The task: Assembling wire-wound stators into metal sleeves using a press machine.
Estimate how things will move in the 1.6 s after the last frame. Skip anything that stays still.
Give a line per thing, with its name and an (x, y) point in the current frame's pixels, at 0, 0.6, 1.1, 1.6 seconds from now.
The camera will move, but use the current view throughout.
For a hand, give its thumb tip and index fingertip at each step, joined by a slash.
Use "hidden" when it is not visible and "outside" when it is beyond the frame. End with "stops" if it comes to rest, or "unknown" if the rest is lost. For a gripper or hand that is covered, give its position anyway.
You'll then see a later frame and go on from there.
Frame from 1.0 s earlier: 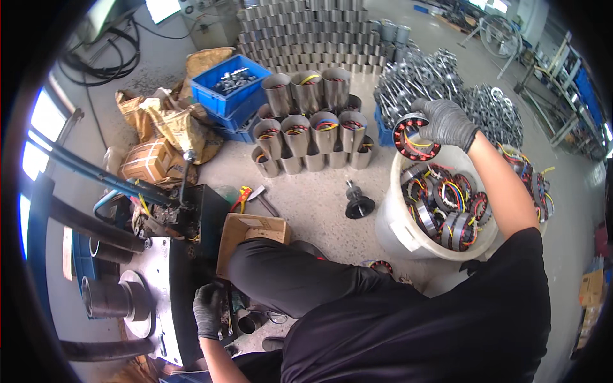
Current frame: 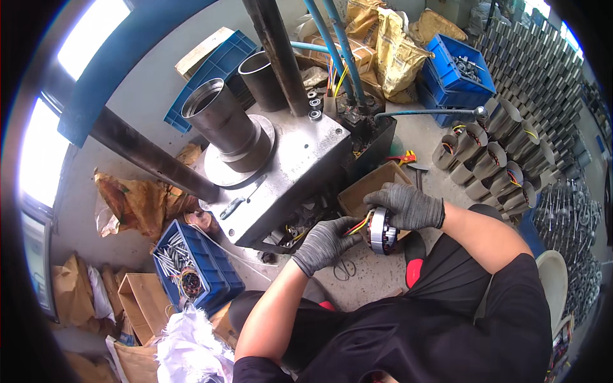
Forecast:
wire-wound stator with colored leads: (381, 231) (377, 217) (353, 219) (352, 224)
left hand: (360, 236)/(357, 220) (347, 207)/(354, 213) (346, 191)/(350, 187) (329, 200)/(335, 200)
right hand: (384, 220)/(368, 200) (389, 218)/(383, 198) (376, 225)/(363, 204) (370, 231)/(371, 228)

